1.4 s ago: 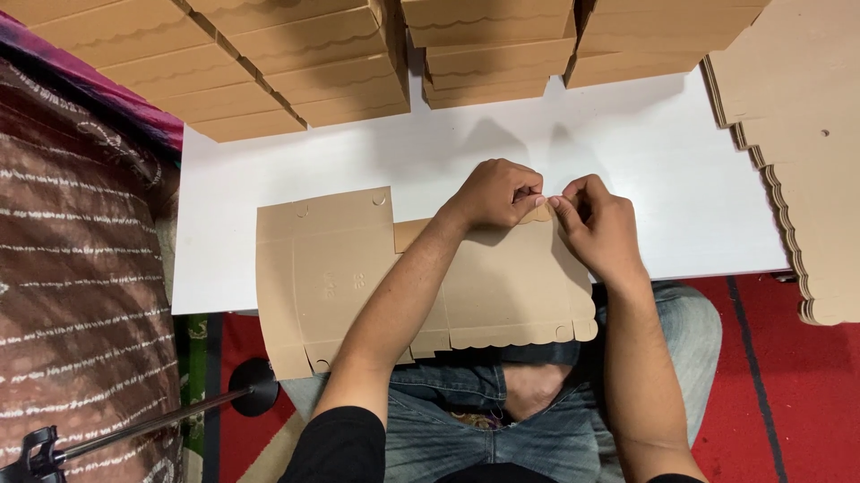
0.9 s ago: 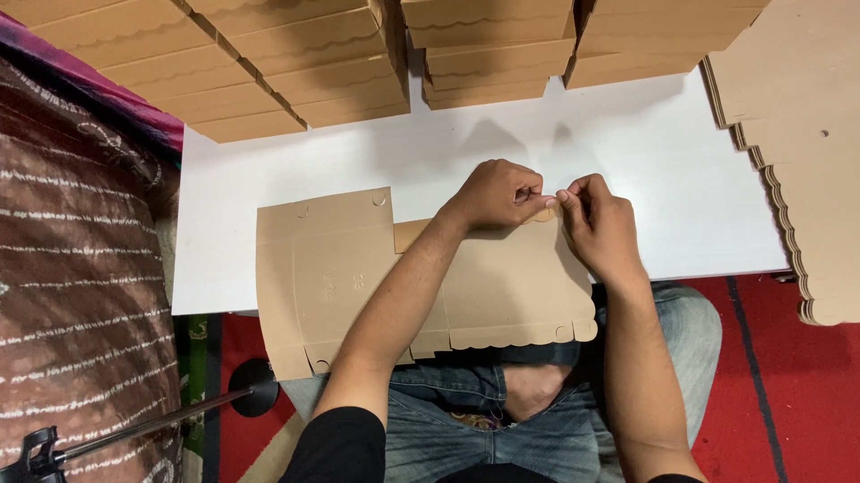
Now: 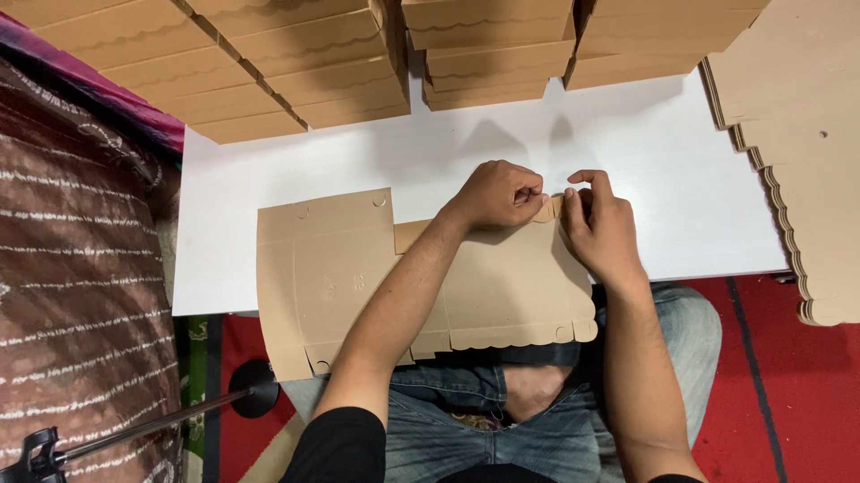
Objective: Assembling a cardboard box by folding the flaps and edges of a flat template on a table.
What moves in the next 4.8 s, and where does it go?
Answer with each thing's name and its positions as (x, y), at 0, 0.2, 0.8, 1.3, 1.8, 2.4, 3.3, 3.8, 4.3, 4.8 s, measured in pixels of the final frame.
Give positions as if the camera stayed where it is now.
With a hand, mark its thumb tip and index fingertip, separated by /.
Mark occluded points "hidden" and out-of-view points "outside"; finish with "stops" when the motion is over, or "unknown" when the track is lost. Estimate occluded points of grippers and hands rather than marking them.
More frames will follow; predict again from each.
right hand: (573, 194)/(571, 185) (573, 194)/(571, 185) (570, 196)/(570, 187) (569, 196)/(568, 187) (562, 198)/(567, 188) (565, 195)/(566, 202) stops

